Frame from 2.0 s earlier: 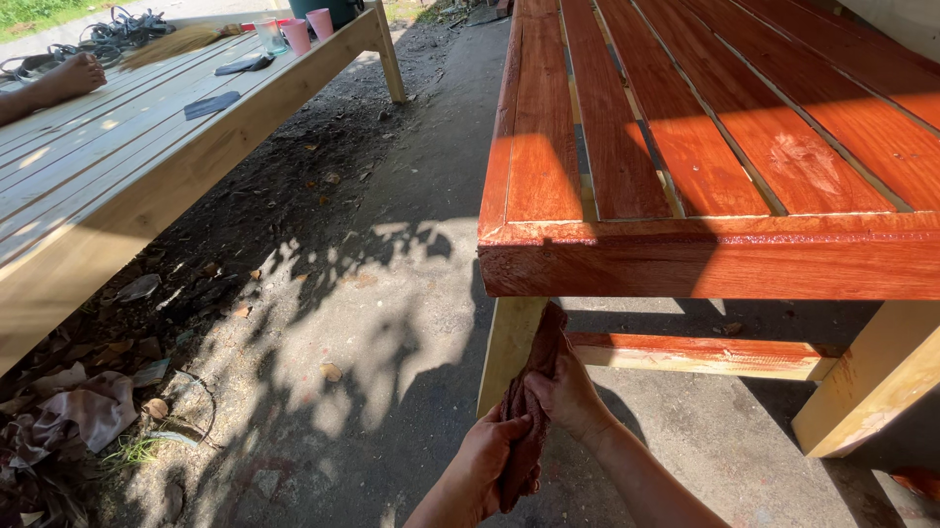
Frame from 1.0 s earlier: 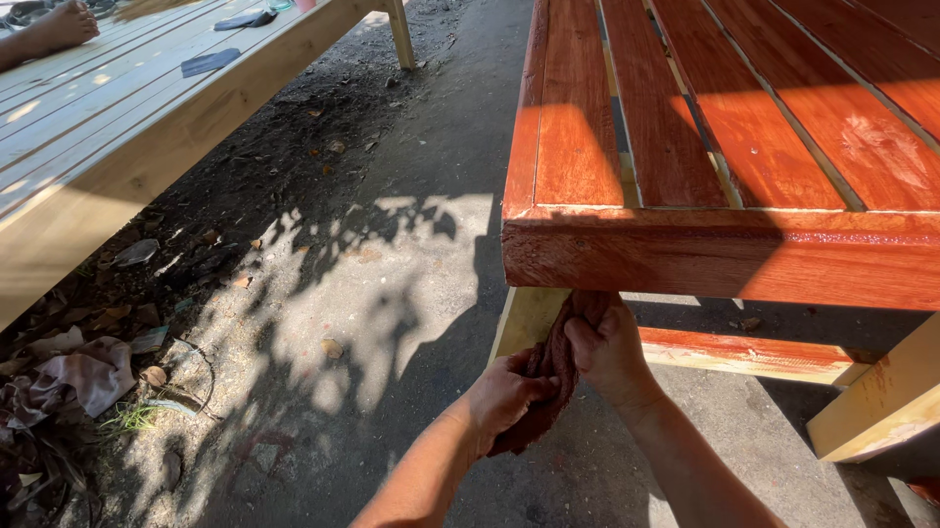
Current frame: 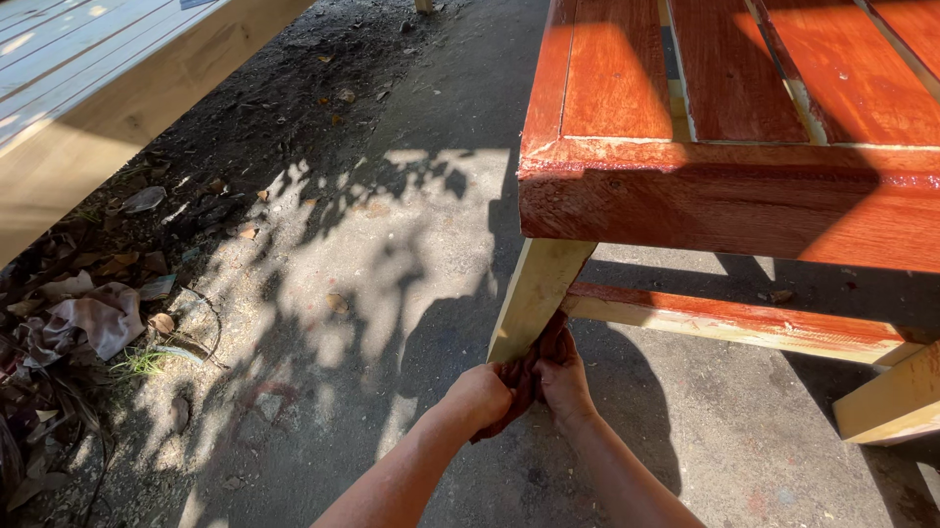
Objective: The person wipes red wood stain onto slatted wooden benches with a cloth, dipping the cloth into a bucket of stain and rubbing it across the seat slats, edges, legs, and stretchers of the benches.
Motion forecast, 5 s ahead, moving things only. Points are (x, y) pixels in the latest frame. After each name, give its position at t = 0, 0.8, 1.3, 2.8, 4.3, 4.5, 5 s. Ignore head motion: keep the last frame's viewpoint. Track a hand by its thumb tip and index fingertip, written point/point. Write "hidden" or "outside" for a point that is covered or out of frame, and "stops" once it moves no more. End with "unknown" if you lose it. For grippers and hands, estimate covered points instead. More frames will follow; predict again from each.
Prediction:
red stain-soaked cloth: (524, 380) (525, 397) (531, 390) (736, 361) (801, 384) (702, 359) (700, 363)
left hand: (513, 389)/(508, 377) (518, 405)/(511, 395) (519, 419)/(519, 401) (727, 365)/(705, 343) (765, 405)/(746, 381) (688, 395)/(672, 383) (692, 398)/(681, 378)
right hand: (534, 363)/(541, 316) (530, 363)/(517, 335) (532, 353)/(522, 327) (814, 311)/(792, 290) (852, 332)/(854, 319) (736, 317)/(742, 313) (747, 314)/(735, 298)

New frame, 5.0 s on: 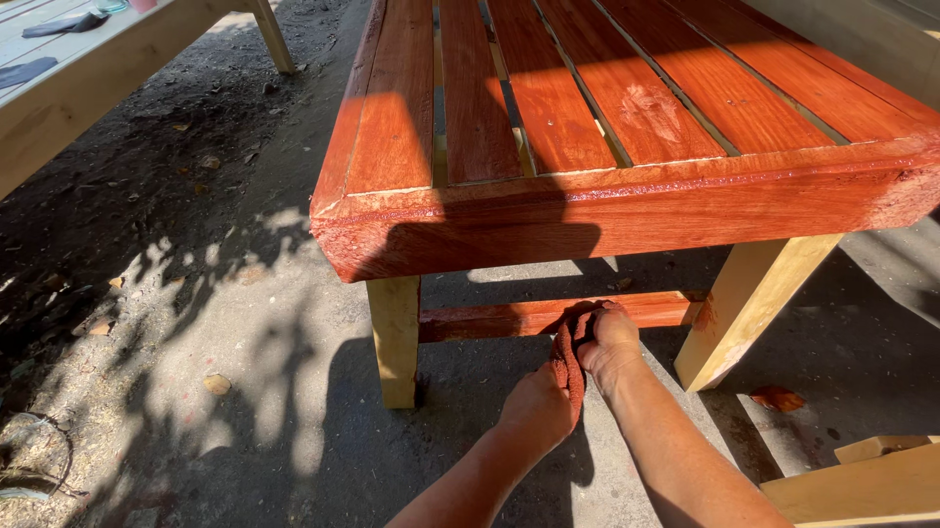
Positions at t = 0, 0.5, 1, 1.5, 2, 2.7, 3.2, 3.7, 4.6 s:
red stain-soaked cloth: (570, 355) (544, 358) (615, 367) (549, 371) (565, 365) (477, 415) (449, 393) (439, 403) (449, 376)
left hand: (569, 387)/(559, 373) (543, 385)/(531, 378) (602, 404)/(591, 400) (528, 413)/(526, 394) (538, 401)/(533, 392) (481, 459)/(482, 444) (470, 433)/(465, 429) (418, 470)/(417, 467) (430, 433)/(430, 426)
right hand: (595, 305)/(583, 293) (569, 299)/(569, 288) (666, 305)/(653, 292) (568, 313)/(573, 313) (598, 314)/(613, 301) (463, 347)/(460, 338) (440, 325)/(430, 320) (451, 344)/(438, 342) (472, 310)/(454, 302)

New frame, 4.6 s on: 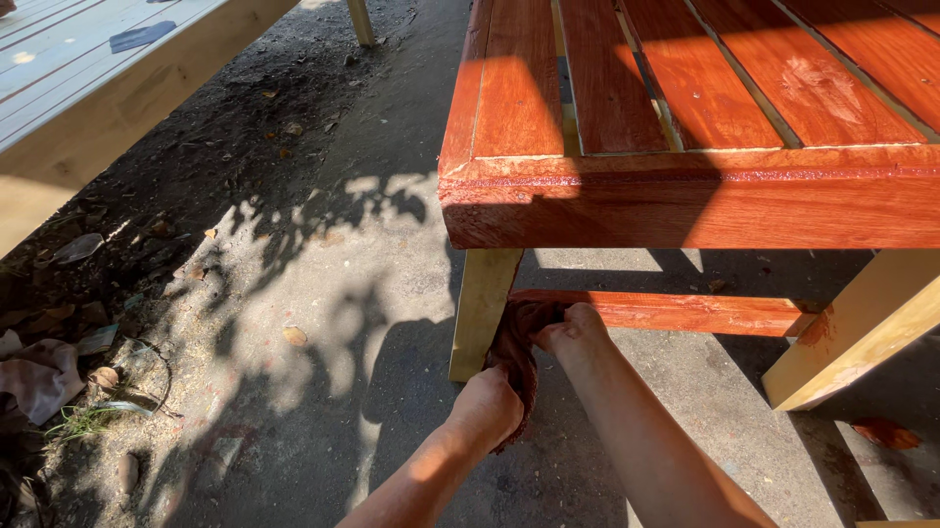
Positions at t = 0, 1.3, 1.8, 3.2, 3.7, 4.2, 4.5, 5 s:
red stain-soaked cloth: (515, 356) (603, 352) (513, 401) (488, 416) (488, 407) (524, 338) (536, 331) (525, 336)
left hand: (491, 409)/(490, 403) (599, 403)/(592, 383) (504, 444)/(507, 428) (463, 446)/(467, 442) (474, 429)/(478, 425) (496, 383)/(509, 373) (522, 337)/(532, 326) (469, 328)/(480, 303)
right hand: (546, 294)/(528, 284) (643, 297)/(613, 287) (496, 340)/(501, 331) (482, 349)/(476, 336) (486, 358)/(473, 355) (541, 263)/(531, 254) (574, 255)/(568, 239) (562, 310)/(550, 302)

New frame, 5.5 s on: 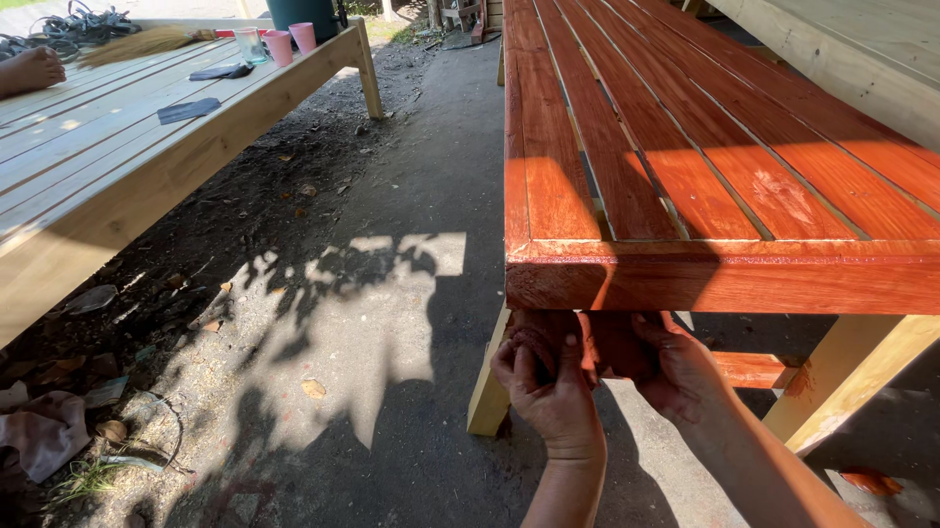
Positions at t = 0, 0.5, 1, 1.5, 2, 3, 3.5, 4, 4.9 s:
red stain-soaked cloth: (580, 340) (569, 348) (542, 386) (538, 365) (534, 355) (530, 348) (546, 409) (532, 432) (578, 396)
left hand: (567, 335)/(541, 328) (525, 328)/(506, 321) (468, 365)/(442, 373) (455, 365)/(441, 342) (549, 364)/(514, 350) (563, 349)/(536, 332) (494, 385)/(461, 412) (466, 407)/(458, 403) (549, 375)/(534, 366)
right hand: (642, 314)/(627, 292) (623, 335)/(599, 322) (591, 376)/(579, 365) (618, 356)/(600, 328) (588, 365)/(578, 349) (606, 367)/(594, 346) (596, 412)/(590, 401) (577, 443)/(572, 432) (669, 400)/(653, 390)

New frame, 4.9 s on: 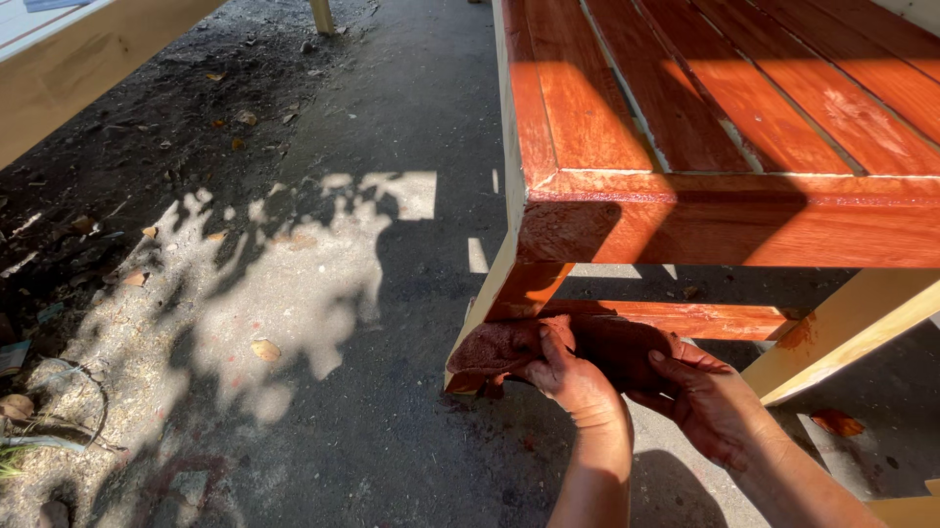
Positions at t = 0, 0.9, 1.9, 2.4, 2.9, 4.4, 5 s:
red stain-soaked cloth: (566, 349) (554, 371) (518, 410) (583, 403) (502, 428) (491, 400) (487, 380)
left hand: (536, 328)/(518, 318) (498, 344)/(482, 333) (445, 380)/(453, 376) (516, 369)/(541, 347) (423, 394)/(431, 385) (474, 326)/(464, 310) (475, 303)/(471, 291)
right hand: (661, 352)/(643, 342) (626, 382)/(614, 374) (565, 417)/(558, 413) (633, 378)/(623, 377) (540, 422)/(524, 414) (522, 423)/(509, 415) (513, 406)/(502, 399)

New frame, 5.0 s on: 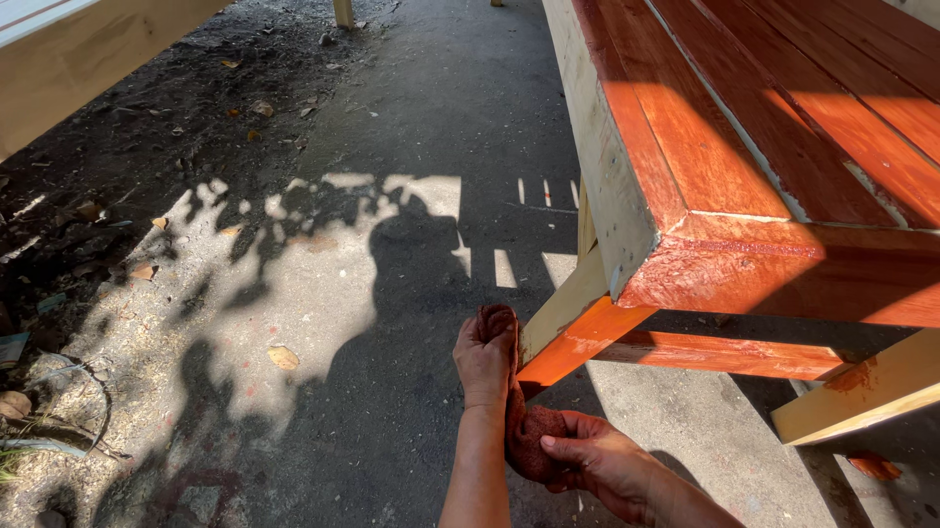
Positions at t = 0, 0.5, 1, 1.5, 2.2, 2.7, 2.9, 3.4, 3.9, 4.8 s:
red stain-soaked cloth: (517, 403) (534, 394) (555, 372) (573, 364) (573, 351) (543, 397) (587, 337) (520, 432) (515, 441) (515, 430)
left hand: (506, 322)/(502, 309) (525, 309)/(520, 296) (538, 295)/(534, 272) (588, 309)/(579, 275) (557, 322)/(559, 278) (526, 342)/(533, 309) (591, 300)/(593, 265) (482, 361)/(480, 360) (474, 366)/(469, 370) (493, 338)/(490, 336)
right hand: (545, 434)/(531, 424) (564, 425)/(548, 418) (602, 397)/(587, 386) (596, 392)/(575, 384) (613, 371)/(595, 359) (610, 403)/(595, 397) (629, 382)/(613, 377) (564, 441)/(551, 434) stops

